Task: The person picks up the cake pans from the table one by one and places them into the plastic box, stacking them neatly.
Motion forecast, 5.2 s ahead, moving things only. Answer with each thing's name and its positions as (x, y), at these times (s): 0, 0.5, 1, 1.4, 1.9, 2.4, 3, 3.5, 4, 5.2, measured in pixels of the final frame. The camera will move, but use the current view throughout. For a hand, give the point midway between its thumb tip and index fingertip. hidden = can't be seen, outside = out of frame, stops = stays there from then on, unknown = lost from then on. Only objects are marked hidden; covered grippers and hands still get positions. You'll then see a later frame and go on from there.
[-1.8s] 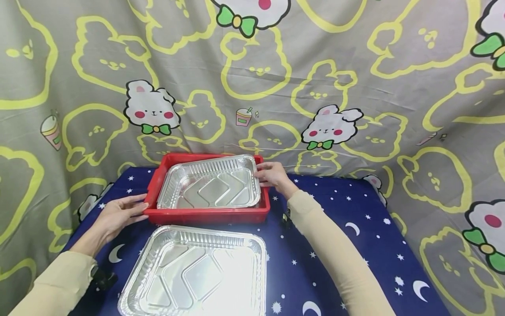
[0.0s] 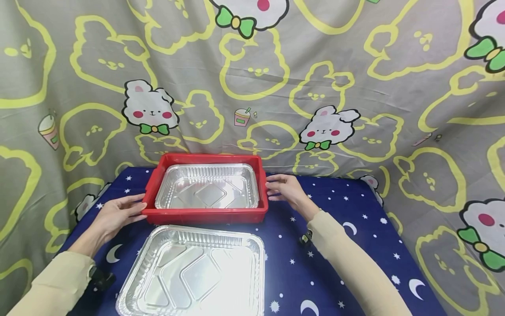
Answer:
silver foil cake pan: (196, 274) (196, 274) (196, 274) (196, 274) (196, 274) (196, 274) (196, 274) (196, 274) (195, 274) (207, 274)
right hand: (266, 183) (276, 193) (286, 206) (285, 220) (276, 238) (269, 250) (263, 259) (259, 261) (257, 261) (266, 258)

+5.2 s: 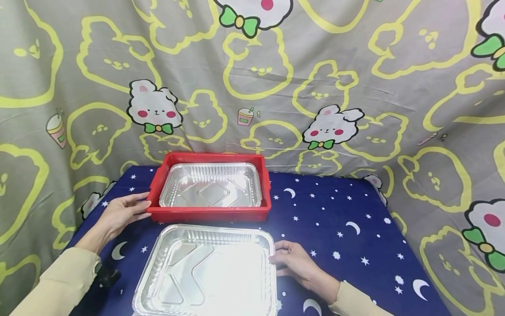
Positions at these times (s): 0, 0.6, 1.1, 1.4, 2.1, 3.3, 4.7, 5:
silver foil cake pan: (211, 272) (218, 271) (226, 269) (230, 268) (237, 268) (249, 268) (263, 251) (265, 243)
right hand: (269, 257) (276, 254) (283, 252) (286, 251) (292, 249) (305, 246) (324, 230) (325, 223)

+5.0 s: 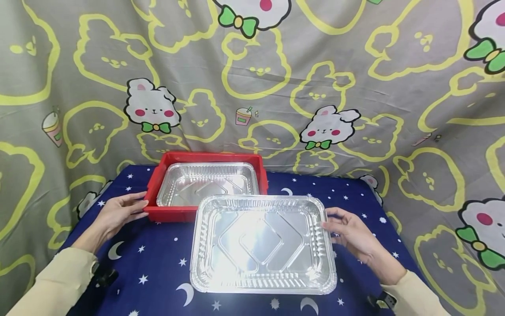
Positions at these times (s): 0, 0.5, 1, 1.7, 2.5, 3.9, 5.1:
silver foil cake pan: (263, 241) (262, 227) (260, 216) (257, 199) (248, 185) (234, 177) (219, 178)
right hand: (322, 222) (321, 207) (317, 197) (313, 181) (299, 167) (282, 160) (266, 160)

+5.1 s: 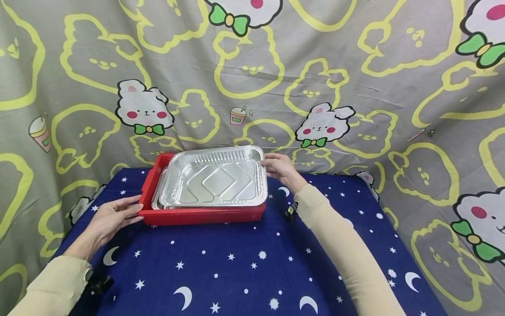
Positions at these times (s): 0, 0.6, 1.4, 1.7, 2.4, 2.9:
silver foil cake pan: (214, 179) (209, 182) (205, 183) stops
right hand: (261, 159) (254, 161) (249, 164) (249, 166) stops

